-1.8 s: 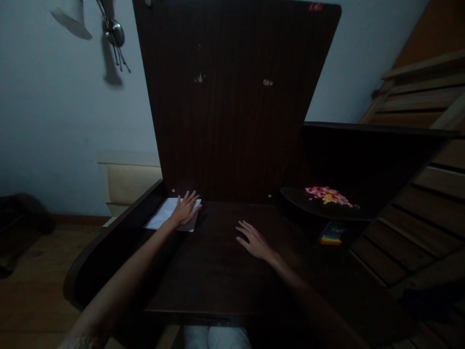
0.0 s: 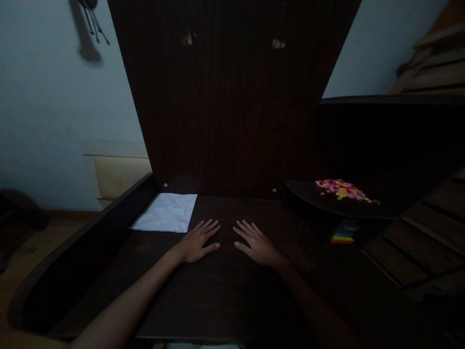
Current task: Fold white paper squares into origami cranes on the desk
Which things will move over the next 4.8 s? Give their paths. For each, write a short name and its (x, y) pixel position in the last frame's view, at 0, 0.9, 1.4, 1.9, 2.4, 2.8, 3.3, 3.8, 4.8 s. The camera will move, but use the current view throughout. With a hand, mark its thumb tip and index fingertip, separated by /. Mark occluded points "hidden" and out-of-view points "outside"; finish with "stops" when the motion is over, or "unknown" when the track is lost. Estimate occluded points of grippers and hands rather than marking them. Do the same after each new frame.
white paper square: (167, 212) (167, 212) (167, 212) (167, 212) (167, 212) (166, 212) (165, 210) (211, 224) (236, 232)

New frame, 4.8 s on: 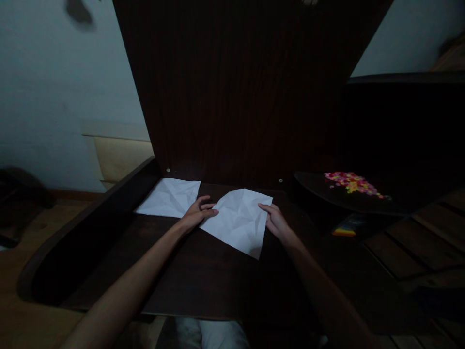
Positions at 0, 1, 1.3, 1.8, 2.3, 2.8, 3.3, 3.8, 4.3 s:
white paper square: (239, 220) (235, 214) (234, 209) (240, 207) (239, 204) (238, 208) (233, 206) (237, 213) (244, 217)
left hand: (217, 210)/(211, 197) (217, 217)/(217, 203) (216, 213)/(216, 198) (218, 220)/(217, 195) (215, 210)/(213, 196) (214, 205)/(212, 199) (209, 198)/(206, 195) (209, 199)/(207, 198) (212, 205)/(210, 205)
right hand: (258, 205)/(257, 203) (254, 208)/(253, 203) (253, 207)/(252, 203) (258, 202)/(256, 200) (267, 202)/(267, 197) (267, 204)/(270, 196) (266, 204)/(267, 199) (270, 200)/(272, 199) (273, 197)/(277, 193)

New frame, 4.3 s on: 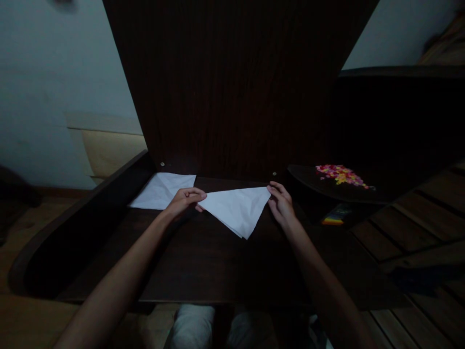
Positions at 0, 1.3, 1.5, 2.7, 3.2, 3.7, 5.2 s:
white paper square: (239, 207) (229, 240) (228, 235) (222, 217) (229, 217) (232, 209) (232, 215)
left hand: (208, 197)/(206, 197) (226, 224)/(224, 229) (226, 220)/(223, 223) (217, 205)/(217, 200) (223, 214)/(223, 204) stops
right hand: (268, 189)/(271, 185) (240, 201)/(237, 203) (239, 203)/(235, 203) (246, 208)/(238, 201) (241, 201)/(237, 207) (234, 209)/(231, 204) (231, 219)/(231, 198)

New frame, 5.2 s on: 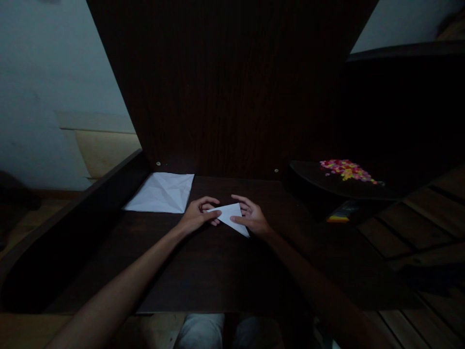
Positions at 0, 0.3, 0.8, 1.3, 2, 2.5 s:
white paper square: (232, 216) (227, 211) (222, 203) (230, 220) (234, 224) (235, 219)
left hand: (223, 213)/(220, 205) (223, 211)/(221, 212) (218, 203)/(216, 206) (222, 212)/(220, 218) (222, 213)/(223, 220) (220, 215)/(222, 204)
right hand: (231, 221)/(231, 198) (229, 217)/(229, 204) (231, 212)/(232, 212) (232, 210)/(234, 218) (234, 210)/(237, 218) (237, 206)/(237, 213)

